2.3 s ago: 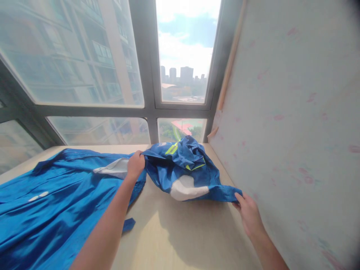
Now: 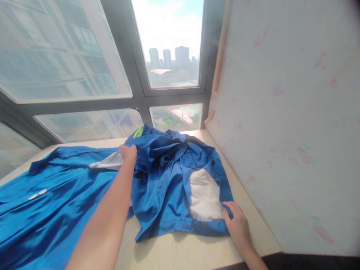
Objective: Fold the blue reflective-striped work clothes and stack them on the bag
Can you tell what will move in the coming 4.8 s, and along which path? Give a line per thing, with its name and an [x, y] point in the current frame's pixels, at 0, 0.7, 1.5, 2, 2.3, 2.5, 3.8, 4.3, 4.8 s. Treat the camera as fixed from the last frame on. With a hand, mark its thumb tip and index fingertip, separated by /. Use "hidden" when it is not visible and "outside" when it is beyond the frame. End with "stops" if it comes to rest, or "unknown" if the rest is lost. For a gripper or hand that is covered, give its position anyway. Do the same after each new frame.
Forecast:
right hand: [226, 209]/[222, 204] [227, 209]/[222, 205] [235, 204]/[233, 201] [229, 207]/[226, 203] [227, 207]/[224, 204] [227, 206]/[224, 204] [210, 209]/[209, 203] [217, 221]/[209, 219] [212, 221]/[209, 222]

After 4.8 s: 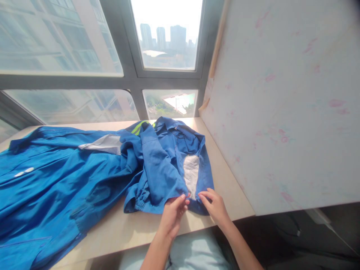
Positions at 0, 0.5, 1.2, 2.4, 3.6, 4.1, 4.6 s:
left hand: [188, 195]/[187, 195] [192, 192]/[193, 194] [191, 193]/[191, 193] [192, 194]/[193, 196] [189, 198]/[191, 207] [189, 196]/[189, 207] [187, 195]/[186, 203]
right hand: [201, 195]/[198, 196] [198, 190]/[194, 188] [198, 191]/[196, 194] [197, 196]/[195, 197] [196, 199]/[192, 201] [194, 199]/[190, 202] [191, 200]/[188, 204]

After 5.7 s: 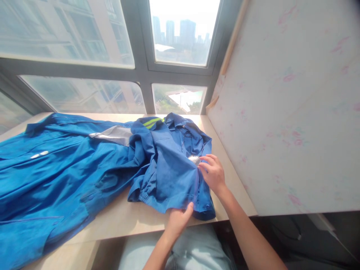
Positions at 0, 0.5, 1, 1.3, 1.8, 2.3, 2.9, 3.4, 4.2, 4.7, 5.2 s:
blue work jacket with yellow reflective stripes: [175, 167] [175, 170] [171, 173] [178, 179] [177, 180] [175, 174] [176, 179] [177, 182] stops
right hand: [200, 164]/[198, 167] [191, 134]/[189, 136] [182, 131]/[180, 133] [183, 140]/[181, 142] [187, 128]/[186, 130] [180, 112]/[177, 114] [181, 146]/[178, 147] [183, 148]/[183, 149] [185, 129]/[179, 122] [184, 132]/[186, 133] unknown

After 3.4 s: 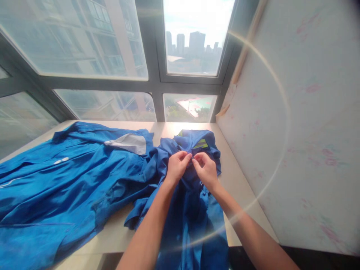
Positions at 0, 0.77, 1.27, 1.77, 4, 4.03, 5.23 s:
left hand: [192, 154]/[189, 159] [202, 162]/[205, 162] [188, 164]/[189, 161] [175, 163]/[172, 163] [175, 142]/[174, 146] [175, 142]/[174, 147] [163, 140]/[165, 145]
right hand: [194, 160]/[194, 161] [196, 140]/[189, 132] [194, 143]/[197, 143] unknown

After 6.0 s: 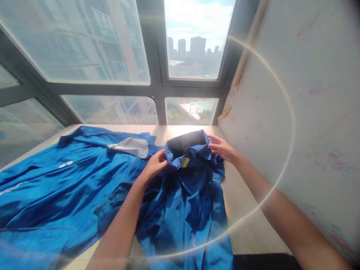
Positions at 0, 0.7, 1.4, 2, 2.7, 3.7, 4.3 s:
blue work jacket with yellow reflective stripes: [186, 201] [186, 194] [183, 164] [186, 184] [188, 173] [190, 171] [192, 165]
left hand: [169, 160]/[170, 151] [168, 158]/[168, 155] [171, 93]/[164, 83] [145, 168]/[142, 162] [140, 164]/[137, 158] [152, 189]/[154, 186] [123, 212]/[127, 198]
right hand: [207, 147]/[205, 138] [199, 137]/[200, 136] [205, 89]/[206, 79] [210, 171]/[210, 163] [211, 164]/[209, 158] [236, 207]/[228, 195] [271, 156]/[263, 150]

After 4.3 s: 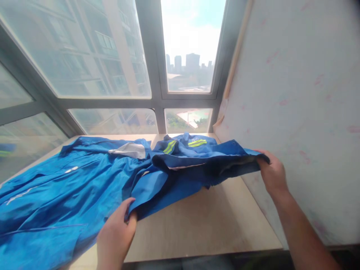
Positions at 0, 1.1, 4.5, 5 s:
blue work jacket with yellow reflective stripes: [191, 167] [195, 189] [185, 158] [174, 36]
left hand: [130, 212]/[133, 199] [143, 215]/[148, 209] unknown
right hand: [257, 156]/[251, 151] [257, 211]/[251, 200] [243, 125]/[244, 126] outside/[266, 29]

